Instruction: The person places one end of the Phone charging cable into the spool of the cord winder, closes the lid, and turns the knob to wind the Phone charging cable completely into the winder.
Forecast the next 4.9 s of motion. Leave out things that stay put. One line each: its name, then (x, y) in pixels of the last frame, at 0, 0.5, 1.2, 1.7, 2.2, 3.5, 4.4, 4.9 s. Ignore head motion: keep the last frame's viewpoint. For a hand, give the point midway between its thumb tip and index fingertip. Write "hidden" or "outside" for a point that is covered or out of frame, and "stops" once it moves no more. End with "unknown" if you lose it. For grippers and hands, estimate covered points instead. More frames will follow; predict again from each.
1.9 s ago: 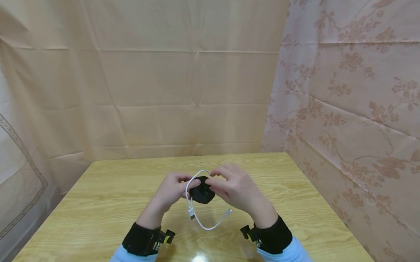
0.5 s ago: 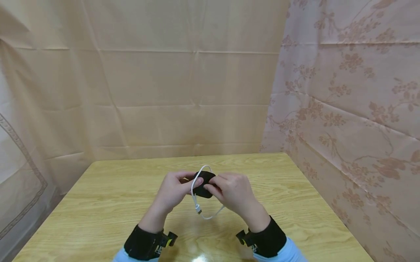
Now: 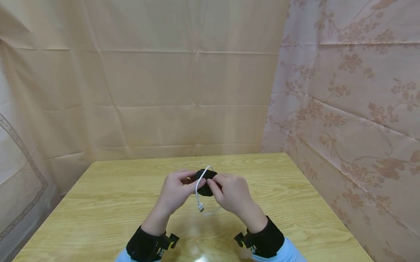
black cord winder: (205, 181) (206, 176) (203, 176) (198, 175) (201, 180) (205, 195) (206, 186) (206, 180)
white phone charging cable: (202, 175) (219, 171) (212, 171) (202, 169) (200, 171) (207, 182) (203, 169) (199, 161)
left hand: (205, 179) (206, 176) (200, 173) (194, 172) (196, 175) (204, 186) (204, 180) (206, 178)
right hand: (212, 186) (212, 181) (216, 175) (228, 166) (226, 169) (207, 196) (210, 188) (214, 185)

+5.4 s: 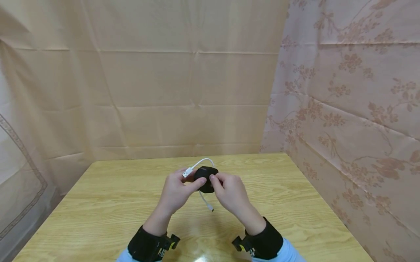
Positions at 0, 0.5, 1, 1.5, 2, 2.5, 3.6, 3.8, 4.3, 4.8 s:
white phone charging cable: (199, 162) (195, 162) (192, 160) (193, 162) (197, 165) (199, 166) (200, 162) (199, 162) (192, 159) (191, 159)
left hand: (205, 178) (200, 176) (195, 174) (197, 177) (201, 179) (203, 181) (207, 176) (206, 176) (198, 173) (196, 172)
right hand: (212, 183) (215, 176) (225, 169) (220, 171) (210, 184) (209, 187) (213, 182) (213, 183) (226, 167) (235, 161)

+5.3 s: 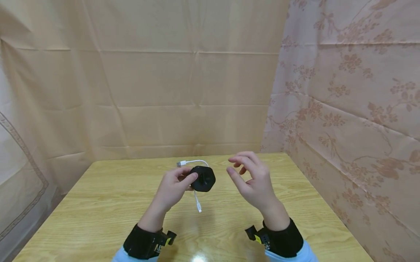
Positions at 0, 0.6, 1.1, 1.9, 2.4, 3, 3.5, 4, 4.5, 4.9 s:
white phone charging cable: (193, 161) (196, 165) (197, 166) (203, 160) (205, 159) (198, 154) (198, 158) (200, 160) (205, 163) (205, 164)
right hand: (229, 165) (213, 178) (208, 187) (212, 183) (210, 182) (223, 168) (228, 165) (217, 174) (207, 183) (208, 184)

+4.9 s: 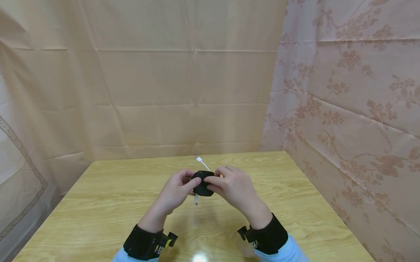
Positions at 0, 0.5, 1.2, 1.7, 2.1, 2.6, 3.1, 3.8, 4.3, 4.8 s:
black cord winder: (203, 183) (204, 177) (206, 177) (202, 175) (198, 176) (198, 178) (201, 180) (205, 177) (199, 174) (200, 177)
white phone charging cable: (203, 164) (200, 159) (204, 156) (195, 154) (192, 155) (192, 157) (198, 159) (202, 157) (194, 154) (196, 156)
left hand: (201, 179) (201, 178) (203, 179) (197, 177) (193, 177) (192, 179) (197, 182) (200, 181) (193, 178) (194, 179)
right hand: (206, 184) (210, 179) (213, 181) (214, 172) (223, 168) (218, 174) (208, 184) (211, 182) (226, 165) (233, 162)

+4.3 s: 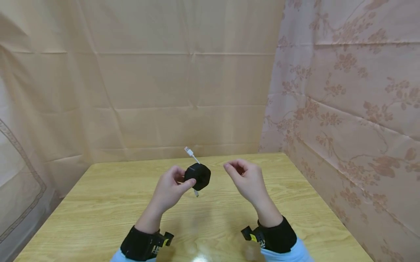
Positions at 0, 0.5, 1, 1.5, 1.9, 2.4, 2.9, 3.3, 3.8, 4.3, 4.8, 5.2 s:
black cord winder: (198, 176) (199, 179) (201, 182) (203, 187) (202, 182) (204, 179) (204, 178) (201, 178) (198, 176) (200, 181) (202, 188) (203, 181)
white phone charging cable: (194, 156) (196, 158) (199, 160) (201, 164) (201, 162) (207, 163) (205, 162) (201, 160) (197, 158) (203, 163) (206, 170) (206, 164)
left hand: (193, 180) (193, 181) (195, 183) (198, 186) (199, 184) (201, 184) (200, 183) (196, 181) (192, 178) (194, 182) (198, 186) (198, 184)
right hand: (225, 167) (232, 163) (217, 175) (207, 187) (208, 184) (211, 184) (209, 183) (211, 176) (219, 172) (210, 181) (206, 189) (209, 184)

